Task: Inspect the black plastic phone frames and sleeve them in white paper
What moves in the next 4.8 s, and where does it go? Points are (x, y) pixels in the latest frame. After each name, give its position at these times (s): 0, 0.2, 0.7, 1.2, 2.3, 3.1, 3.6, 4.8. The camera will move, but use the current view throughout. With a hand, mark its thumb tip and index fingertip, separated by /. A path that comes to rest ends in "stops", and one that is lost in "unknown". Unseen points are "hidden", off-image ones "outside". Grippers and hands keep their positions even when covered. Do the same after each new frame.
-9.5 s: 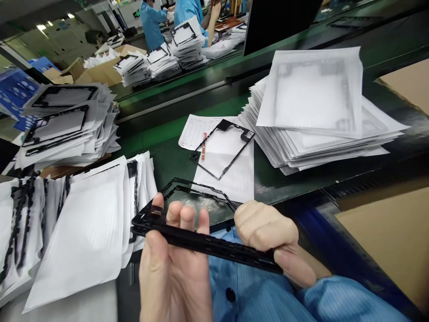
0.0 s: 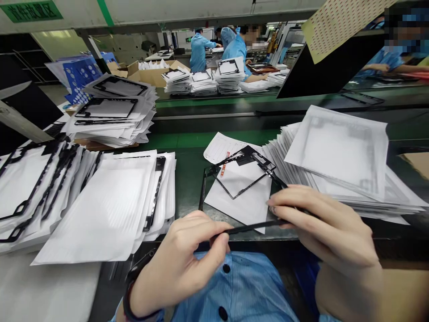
black plastic frame: (243, 197) (241, 186) (233, 200) (224, 188) (218, 145) (218, 158) (254, 147) hidden
left hand: (227, 235)/(240, 239) (244, 221)/(252, 229) (273, 211)/(273, 203) (261, 220)/(273, 190) (164, 166)/(182, 175) (153, 177)/(171, 194) (168, 146)/(182, 146) (134, 203)/(134, 202)
right hand: (286, 210)/(274, 216) (269, 178)/(261, 174) (281, 223)/(289, 208) (301, 223)/(286, 218) (330, 156)/(322, 158) (334, 173)/(320, 176) (309, 135)/(304, 132) unknown

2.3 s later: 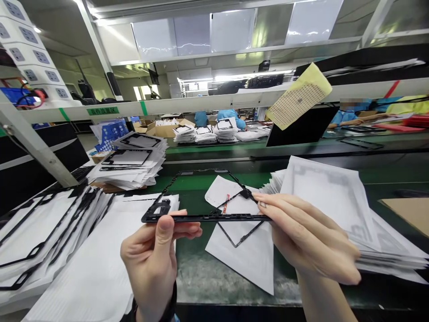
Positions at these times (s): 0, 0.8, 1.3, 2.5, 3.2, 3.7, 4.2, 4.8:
black plastic frame: (204, 199) (207, 206) (228, 200) hidden (254, 274) (272, 249) (228, 231) (201, 219)
white paper sleeve: (101, 264) (101, 264) (101, 264) (105, 249) (136, 248) (224, 238) (206, 226) (200, 231)
left hand: (174, 213)/(182, 218) (167, 219)/(175, 232) (174, 197)/(184, 196) (134, 249)/(134, 247) (129, 233)/(126, 238) (236, 250)/(239, 250) (228, 241)/(227, 235) (192, 268)/(192, 260)
right hand: (269, 207)/(257, 209) (273, 218)/(263, 220) (267, 190)/(261, 189) unknown

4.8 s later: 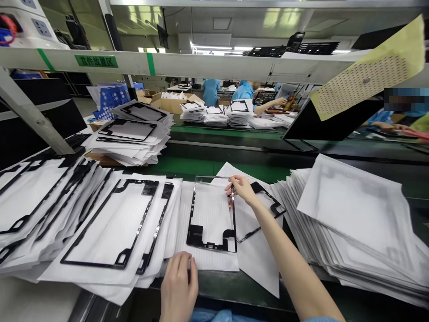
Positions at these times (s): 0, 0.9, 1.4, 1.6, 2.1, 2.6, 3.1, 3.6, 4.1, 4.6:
white paper sleeve: (355, 210) (343, 201) (224, 236) (232, 233) (113, 220) (118, 227) stops
black plastic frame: hidden hidden hidden hidden (269, 248) (313, 278) (309, 295) (256, 261) (248, 290) (244, 297)
left hand: (193, 258)/(194, 249) (217, 240)/(211, 220) (206, 257)/(213, 234) (204, 253)/(204, 239) (98, 203)/(87, 200) (261, 294)/(272, 279) outside/(273, 303) (208, 245)/(211, 213) outside/(270, 286) outside/(262, 292)
right hand: (225, 177)/(226, 176) (329, 187)/(330, 191) (253, 217)/(246, 208) (259, 223)/(254, 226) (308, 240)/(294, 255) (290, 253)/(275, 249) (281, 251)/(266, 244) (302, 265)/(298, 261) (297, 281)/(282, 280) (292, 283)/(276, 284)

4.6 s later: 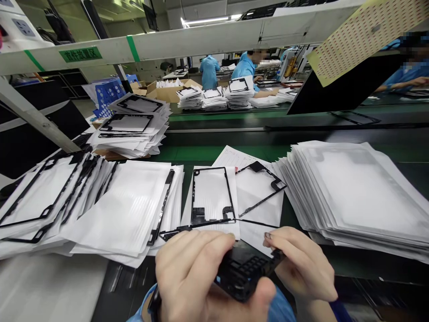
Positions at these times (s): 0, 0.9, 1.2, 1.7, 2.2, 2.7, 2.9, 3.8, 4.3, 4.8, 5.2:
black plastic frame: (228, 250) (245, 258) (255, 258) (230, 257) (228, 258) (227, 261) (227, 261) (219, 256) (254, 256) (253, 259) (233, 166)
left hand: (260, 260)/(235, 240) (246, 302)/(231, 282) (168, 280)/(186, 268) (105, 294)/(165, 261) (108, 286)/(163, 265) (94, 302)/(157, 270) (115, 279)/(154, 273) (126, 261)/(161, 255) (169, 280)/(181, 279) (198, 235)/(195, 251) (227, 245)/(237, 243)
right hand: (276, 240)/(261, 241) (296, 297)/(263, 270) (326, 274)/(308, 268) (314, 287)/(297, 286) (319, 284)/(291, 278) (317, 294)/(295, 283) (302, 298)/(295, 283) unknown

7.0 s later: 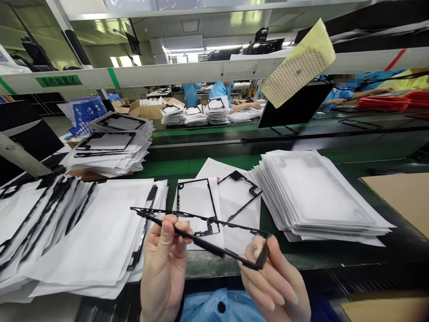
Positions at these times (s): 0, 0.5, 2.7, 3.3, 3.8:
black plastic frame: (204, 234) (212, 209) (44, 263) stops
white paper sleeve: (318, 190) (318, 190) (161, 231) (103, 227) (95, 219)
left hand: (174, 222)/(168, 218) (181, 202)/(190, 206) (163, 246)/(177, 224) (99, 220)/(102, 222) (102, 192)/(95, 184)
right hand: (265, 234)/(259, 252) (241, 242)/(233, 251) unknown

